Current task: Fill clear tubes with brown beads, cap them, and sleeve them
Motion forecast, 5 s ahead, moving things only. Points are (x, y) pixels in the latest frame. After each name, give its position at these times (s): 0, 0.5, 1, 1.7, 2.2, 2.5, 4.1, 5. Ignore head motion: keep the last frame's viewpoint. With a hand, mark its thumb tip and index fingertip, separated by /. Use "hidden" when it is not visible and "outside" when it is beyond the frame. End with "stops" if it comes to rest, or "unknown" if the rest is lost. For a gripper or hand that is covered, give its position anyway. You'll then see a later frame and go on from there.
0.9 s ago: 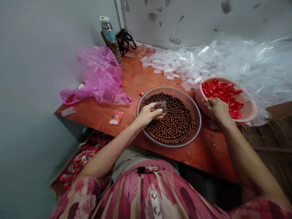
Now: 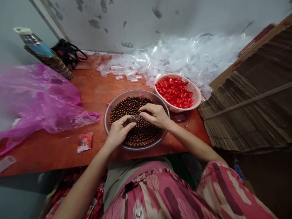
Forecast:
clear plastic tube: (134, 119) (133, 120) (138, 121) (143, 118) (141, 121) (139, 121) hidden (103, 112)
red plastic cap: hidden hidden (176, 94) (151, 109) (145, 118) (144, 118) hidden (105, 108)
clear plastic tube: (180, 117) (180, 117) (180, 117) hidden hidden hidden (177, 120) (132, 120)
right hand: (141, 113)/(137, 112) (177, 97)/(174, 97) (172, 96)/(174, 93) (144, 115)/(142, 109) (141, 124)/(135, 120) (138, 123)/(133, 120) (178, 116)/(187, 118) (140, 118)/(139, 119)

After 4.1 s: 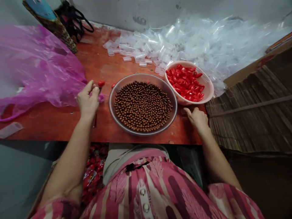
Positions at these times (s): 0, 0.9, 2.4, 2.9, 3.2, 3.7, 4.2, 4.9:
clear plastic tube: (184, 112) (140, 104) (140, 99) (142, 101) (144, 109) (145, 105) stops
right hand: (185, 109)/(193, 113) (145, 104)/(144, 105) (178, 88)/(177, 87) (165, 85)/(159, 83) (150, 104)/(142, 105) (182, 78)/(179, 78) (182, 82)/(182, 82) (152, 104)/(146, 98)

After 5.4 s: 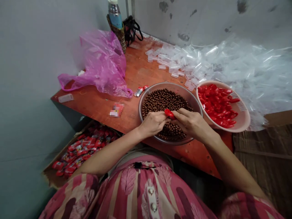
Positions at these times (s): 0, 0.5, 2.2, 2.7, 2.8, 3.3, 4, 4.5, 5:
clear plastic tube: (167, 117) (169, 112) hidden hidden hidden (148, 81) stops
red plastic cap: (169, 114) (172, 108) hidden hidden hidden (145, 83) stops
bunch of clear plastic tubes: hidden hidden hidden hidden hidden (183, 85) (168, 105) (169, 104) (173, 104)
left hand: (169, 119)/(169, 121) (170, 114)/(173, 112) unknown
right hand: (173, 119)/(169, 115) (176, 112)/(168, 103) (201, 64)/(206, 64) unknown

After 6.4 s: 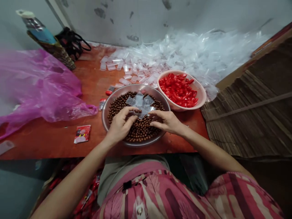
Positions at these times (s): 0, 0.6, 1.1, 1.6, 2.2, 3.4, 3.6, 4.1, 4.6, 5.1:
clear plastic tube: (134, 114) (134, 113) (133, 112) (132, 113) (134, 114) (134, 114) (133, 115) (133, 116) (134, 120) (124, 113)
red plastic cap: hidden hidden hidden (177, 85) (140, 108) (138, 110) (138, 111) (137, 113) (138, 118) (130, 110)
left hand: (136, 115)/(138, 110) (137, 114)/(138, 108) (132, 112)/(135, 107) (128, 111)/(134, 106) (133, 118)/(137, 109) (134, 118)/(138, 109) (133, 118)/(136, 110) (133, 118)/(137, 112) (133, 123)/(138, 115) (127, 117)/(126, 103)
right hand: (151, 121)/(149, 115) (178, 97)/(178, 95) (175, 92)/(174, 89) (169, 89)/(174, 87) (137, 114)/(138, 108) (138, 115)/(132, 107) (139, 115)/(133, 109) (136, 118)/(132, 114) (138, 121)/(134, 120) (129, 115)/(125, 111)

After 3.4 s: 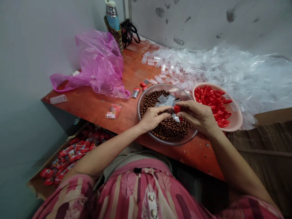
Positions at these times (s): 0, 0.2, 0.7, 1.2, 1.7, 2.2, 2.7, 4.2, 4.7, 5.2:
clear plastic tube: (170, 111) (170, 112) (169, 113) (168, 117) (161, 107) (162, 107) (166, 113) (136, 94) stops
red plastic cap: (177, 109) (176, 110) (174, 112) (173, 116) (166, 107) (169, 101) (170, 108) (137, 90) stops
clear plastic tube: hidden hidden hidden hidden hidden hidden hidden (161, 108) (160, 115) (167, 112)
left hand: (171, 115)/(175, 109) (170, 115)/(175, 108) (169, 115)/(173, 111) (168, 119)/(173, 114) (164, 111)/(167, 99) (163, 104)/(163, 96) (164, 112)/(167, 100) (155, 98)/(156, 90) (153, 103)/(155, 98) (164, 117)/(168, 107)
right hand: (178, 114)/(175, 105) (178, 114)/(174, 107) (173, 116)/(171, 110) (174, 119)/(172, 117) (167, 111)/(165, 106) (182, 107)/(177, 103) (171, 106)/(165, 106) (161, 112)/(164, 107) (161, 123)/(158, 119) (167, 119)/(165, 107)

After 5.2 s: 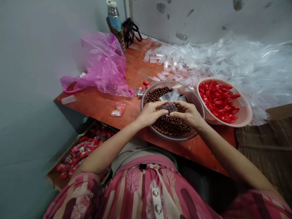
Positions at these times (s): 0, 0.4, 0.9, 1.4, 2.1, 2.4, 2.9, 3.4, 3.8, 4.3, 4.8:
clear plastic tube: (170, 108) (172, 108) (177, 112) (174, 106) (169, 106) (172, 107) (168, 103) (169, 105) (168, 109) (165, 103) (171, 110)
red plastic cap: hidden hidden hidden hidden (214, 81) (188, 94) (177, 100) (173, 102) (173, 108) (173, 98) (175, 107)
left hand: (167, 112)/(171, 102) (174, 111)/(173, 106) (175, 115)/(174, 110) (178, 106)/(173, 102) (166, 94)/(174, 100) (175, 106)/(175, 101) (168, 101)/(169, 98) (170, 107)/(174, 101) (169, 111)/(175, 105) (165, 101)/(168, 95) (170, 110)/(176, 103)
right hand: (170, 114)/(168, 103) (177, 111)/(175, 104) (181, 118)/(180, 117) (221, 95)/(217, 95) (213, 89)/(216, 83) (184, 98)/(186, 93) (175, 106)/(176, 100) (177, 105)/(172, 97) (178, 112)/(170, 106) (190, 104)/(182, 96) (175, 104)/(165, 106)

